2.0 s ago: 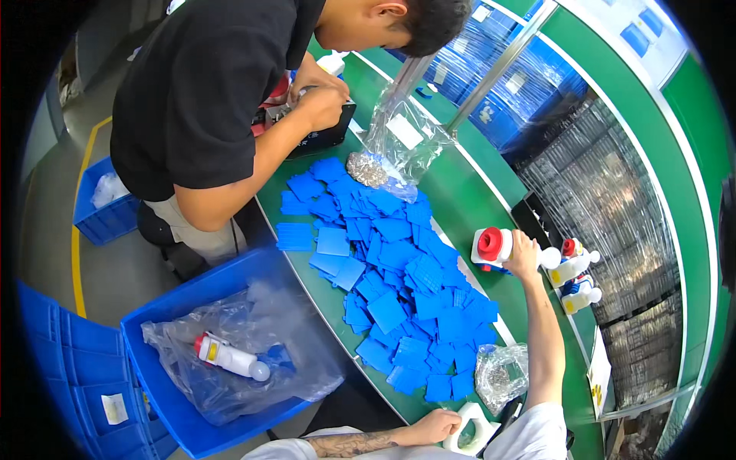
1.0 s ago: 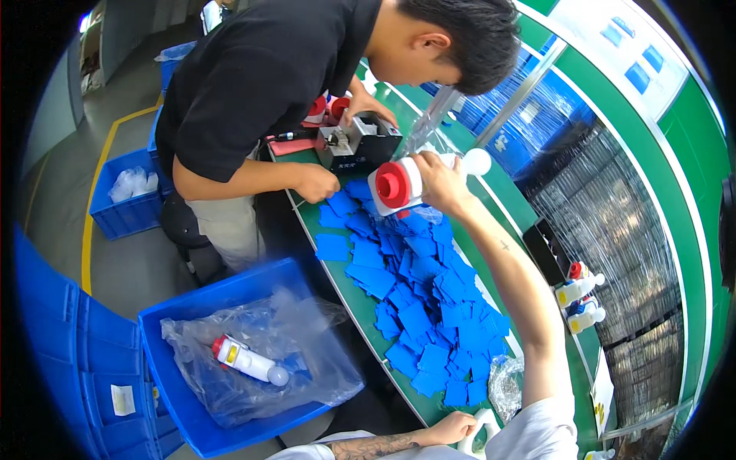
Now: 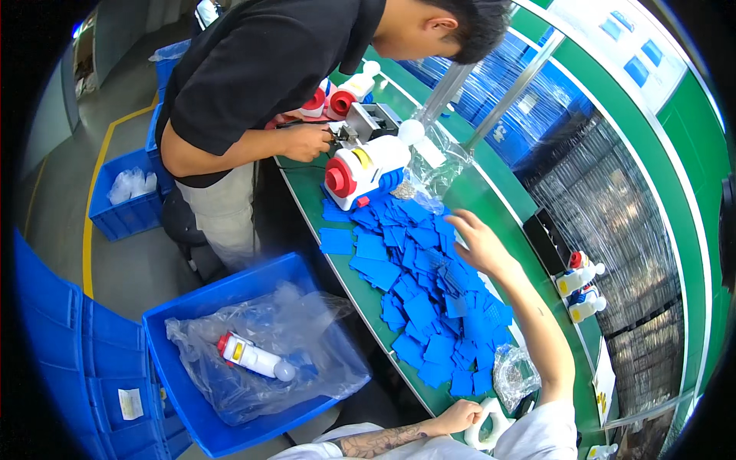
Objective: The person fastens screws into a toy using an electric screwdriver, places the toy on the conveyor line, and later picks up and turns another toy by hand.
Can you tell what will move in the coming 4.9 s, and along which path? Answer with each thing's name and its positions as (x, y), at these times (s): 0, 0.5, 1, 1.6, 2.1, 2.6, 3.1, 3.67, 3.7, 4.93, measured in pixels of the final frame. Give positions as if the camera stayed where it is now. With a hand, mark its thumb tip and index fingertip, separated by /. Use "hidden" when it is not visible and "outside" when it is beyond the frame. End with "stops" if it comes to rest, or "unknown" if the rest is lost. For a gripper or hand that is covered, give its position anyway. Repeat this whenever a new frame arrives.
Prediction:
left hand: (471, 414)/(473, 417) (454, 413)/(460, 418) (446, 411)/(452, 416) stops
right hand: (457, 245)/(448, 219) (553, 365)/(556, 358) (537, 381)/(537, 377) stops

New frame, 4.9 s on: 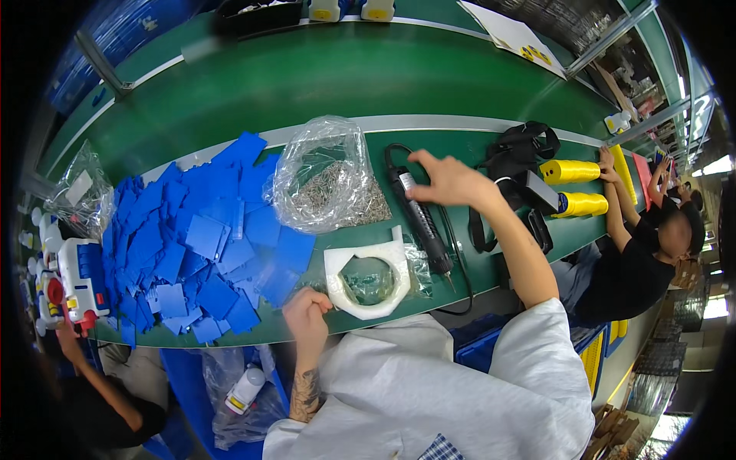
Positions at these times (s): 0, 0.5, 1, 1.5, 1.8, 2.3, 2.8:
black electric screwdriver: (420, 219) (411, 209) (412, 209) (410, 210) (411, 206) (424, 215) (423, 210)
left hand: (314, 301)/(325, 304) (314, 302)/(325, 305) (312, 304)/(323, 307) (311, 303)/(322, 306) (314, 301)/(326, 305) (330, 296)/(338, 295) (333, 292)/(340, 292)
right hand: (413, 191)/(418, 156) (399, 188)/(420, 163) (404, 185)/(415, 168) (404, 182)/(417, 166) (406, 181)/(419, 168) (421, 176)/(429, 170) (423, 172)/(432, 167)

